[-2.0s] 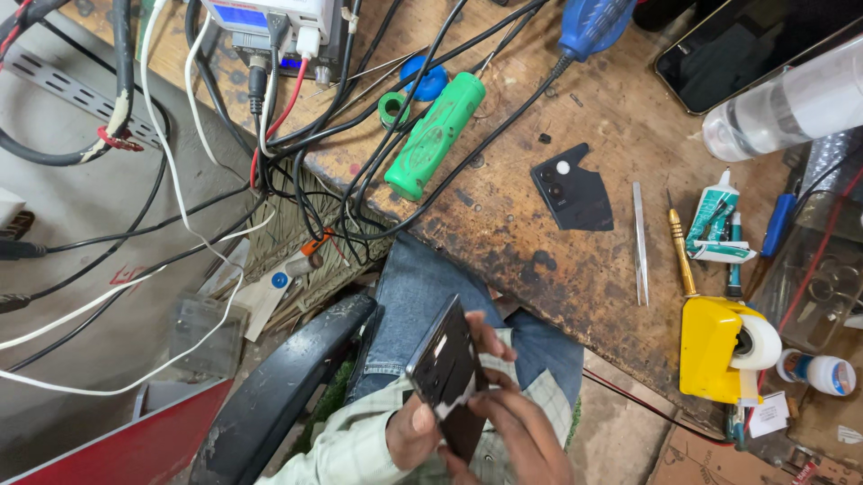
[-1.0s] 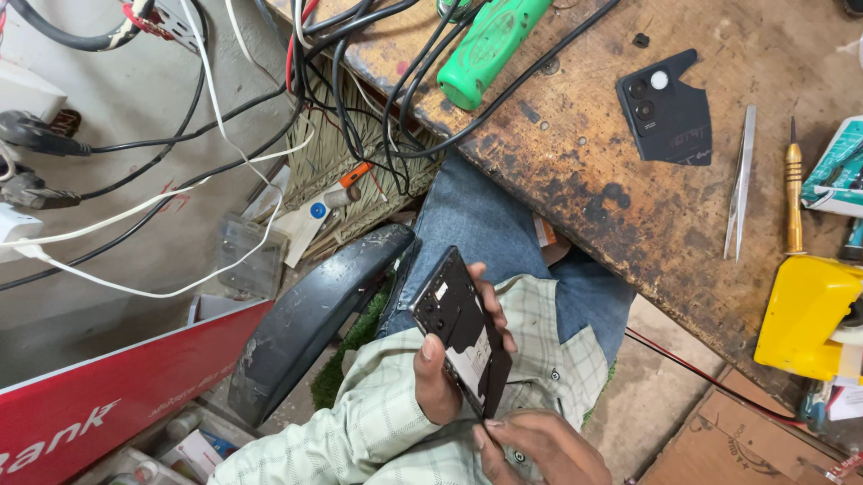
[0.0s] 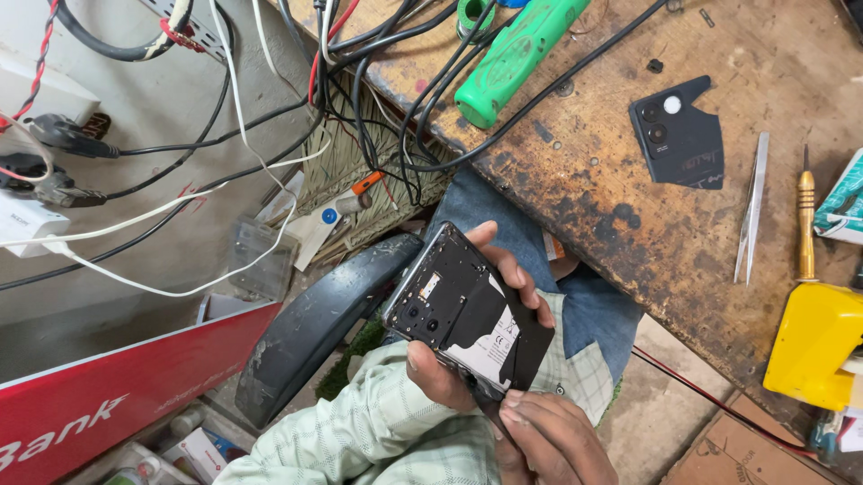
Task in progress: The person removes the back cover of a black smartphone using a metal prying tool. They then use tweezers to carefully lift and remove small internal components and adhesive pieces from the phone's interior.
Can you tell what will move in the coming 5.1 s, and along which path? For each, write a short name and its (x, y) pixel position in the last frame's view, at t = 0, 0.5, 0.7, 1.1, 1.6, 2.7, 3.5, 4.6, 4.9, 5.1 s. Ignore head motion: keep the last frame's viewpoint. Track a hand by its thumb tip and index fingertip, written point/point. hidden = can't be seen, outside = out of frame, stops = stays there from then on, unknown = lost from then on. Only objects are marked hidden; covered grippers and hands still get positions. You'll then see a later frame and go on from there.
black smartphone: (468, 313) (445, 285) (472, 295) (461, 271) (454, 254) (471, 250) (468, 253) (457, 253) (336, 234) (327, 232)
back cover piece with camera cutouts: (678, 136) (678, 136) (678, 136) (678, 136) (708, 119) outside stops
large black cover shard with logo: (489, 404) (630, 305) (685, 216) (640, 190) (647, 182) (674, 131) (686, 35) (711, 28) stops
small triangular black shard: hidden hidden hidden hidden hidden hidden hidden hidden (453, 323) (449, 343)
left hand: (399, 354)/(482, 227) (371, 260)/(493, 202) (414, 257)/(528, 220) (410, 231)/(509, 201) (404, 218)/(498, 191) (412, 208)/(520, 183) (409, 208)/(515, 186) (390, 215)/(503, 183) (244, 234)/(373, 162) (226, 237)/(361, 160)
right hand: (500, 432)/(510, 418) (637, 345)/(668, 328) (689, 244)/(720, 227) (654, 204)/(684, 183) (643, 215)/(697, 149) (652, 166)/(701, 142) (658, 56)/(713, 44) (712, 8)/(765, 4) (530, 302)/(540, 281) (453, 363)/(451, 333)

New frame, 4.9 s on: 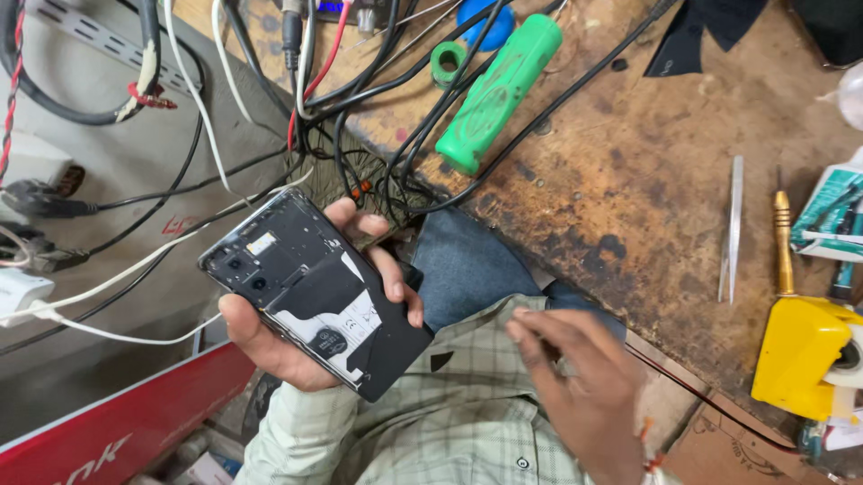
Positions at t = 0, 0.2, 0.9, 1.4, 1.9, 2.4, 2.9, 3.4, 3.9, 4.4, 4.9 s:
black smartphone: (313, 292) (303, 294) (375, 287) (376, 285) (374, 269) stops
small triangular black shard: (440, 361) (438, 368) (596, 312) (668, 221) (763, 50) (735, 63) (741, 32) (729, 39) (740, 43) hidden hidden
left hand: (215, 307)/(348, 210) (195, 315)/(333, 211) (281, 280)/(408, 197) (287, 276)/(410, 198) (287, 257)/(405, 181) (297, 244)/(413, 177) stops
right hand: (516, 336)/(525, 315) (444, 384)/(439, 353) (597, 335)/(609, 295) (686, 238)/(694, 230) (779, 59)/(797, 35) (729, 72)/(747, 59) (683, 47)/(774, 9) (660, 55)/(729, 30) (652, 54)/outside (649, 74)/(740, 7) (661, 53)/(735, 14)

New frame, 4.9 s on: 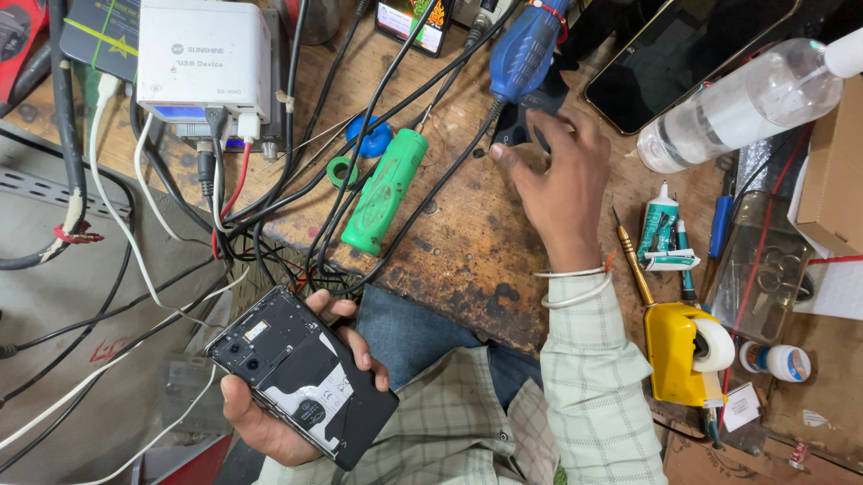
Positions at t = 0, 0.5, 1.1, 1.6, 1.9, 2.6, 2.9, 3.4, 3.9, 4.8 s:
black smartphone: (302, 377) (313, 376) (352, 374) (415, 376) (463, 358) (524, 330) (535, 341) (553, 346) (475, 323) (402, 317)
squarish black cover shard: hidden hidden hidden hidden hidden (494, 423) (496, 432) (509, 452) (492, 437) outside
left hand: (217, 383)/(319, 293) (228, 380)/(329, 292) (268, 348)/(388, 281) (348, 339)/(446, 312) (402, 318)/(482, 299) (474, 306)/(551, 301) (507, 323)/(569, 327) (525, 346)/(577, 351) (420, 302)/(494, 271) (329, 305)/(429, 255)
right hand: (498, 155)/(538, 122) (542, 161)/(549, 147) (550, 253)/(569, 224) (511, 427)/(510, 393) (535, 442)/(536, 411) (497, 438)/(508, 407) (500, 446)/(509, 419) (500, 471)/(521, 445) (497, 453)/(493, 448) outside

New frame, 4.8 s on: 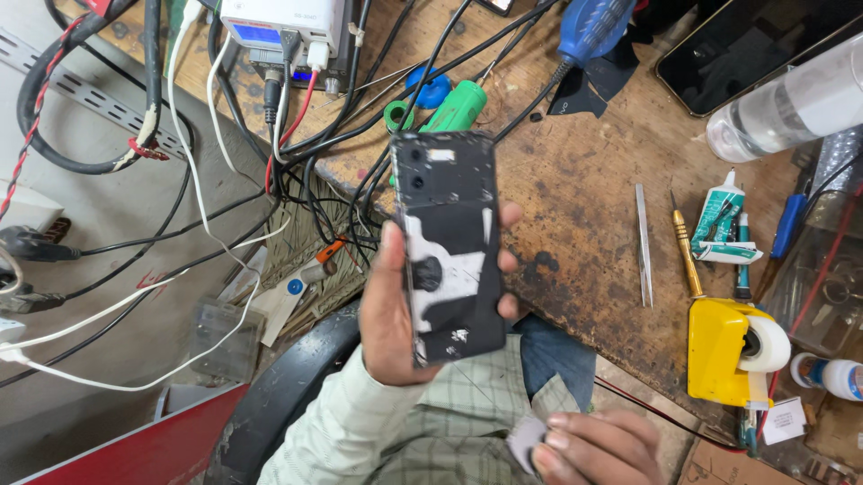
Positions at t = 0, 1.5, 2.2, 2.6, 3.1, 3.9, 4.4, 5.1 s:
black smartphone: (449, 248) (426, 263) (434, 248) (446, 262) (473, 273) (454, 261) (487, 282) (527, 342)
squarish black cover shard: (526, 442) (559, 126) (563, 118) stops
narrow black cover shard: hidden (456, 329) (464, 313) (477, 322) (485, 332) (507, 345) (503, 339) (499, 348)
left hand: (383, 225)/(481, 193) (367, 238)/(451, 203) (373, 227)/(457, 196) (383, 264)/(469, 218) (420, 302)/(489, 242) (405, 277)/(481, 222) (444, 350)/(505, 258) (472, 416)/(512, 308)
right hand: (524, 433)/(537, 441) (558, 146)/(584, 117) (547, 217)/(567, 172) (473, 351)/(510, 305) (478, 353)/(508, 314) (529, 338)/(524, 306) (520, 339)/(517, 308) (515, 346)/(511, 339)

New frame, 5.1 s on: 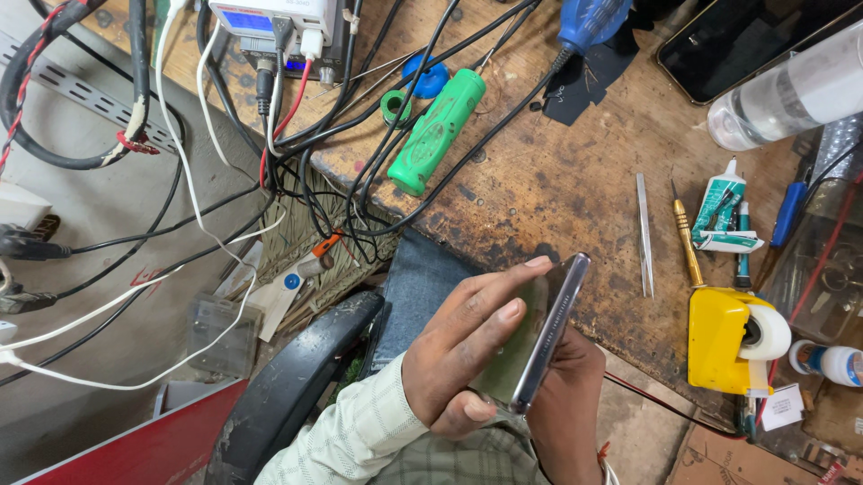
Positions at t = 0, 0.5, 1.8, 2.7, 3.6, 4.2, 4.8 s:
black smartphone: (533, 334) (423, 274) (519, 330) (382, 293) (307, 311) (15, 329) (192, 294)
narrow black cover shard: (499, 341) (497, 348) hidden (436, 323) (398, 352) (399, 320) hidden
left hand: (478, 408)/(517, 300) (367, 321)/(461, 230) (456, 408)/(499, 298) (327, 377)/(413, 259) (258, 423)/(350, 270) outside/(57, 278) (115, 357)/(229, 232)
right hand: (516, 339)/(511, 332) (508, 336)/(499, 319) (494, 338)/(491, 334) (448, 327)/(438, 316) (394, 319)/(381, 326) (398, 290)/(391, 302) (329, 336)/(341, 291)

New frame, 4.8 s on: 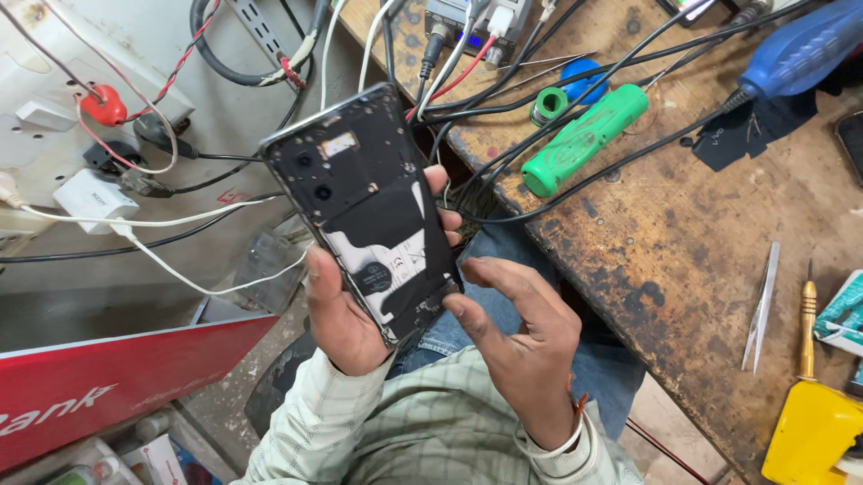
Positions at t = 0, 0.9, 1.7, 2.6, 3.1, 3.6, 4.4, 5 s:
black smartphone: (364, 216) (464, 249) (370, 225) (418, 246) (364, 228) (394, 236) (508, 268) (498, 274)
left hand: (303, 248)/(399, 171) (414, 303)/(490, 226) (300, 249)/(403, 181) (362, 288)/(453, 208) (291, 249)/(398, 183) (326, 263)/(426, 187) (454, 342)/(514, 256) (448, 328)/(502, 263)
right hand: (449, 299)/(475, 261) (479, 311)/(505, 269) (468, 283)/(479, 247) (475, 308)/(489, 297) (527, 281)/(511, 295) (474, 313)/(501, 278) (483, 316)/(512, 294) (506, 318)/(515, 294)

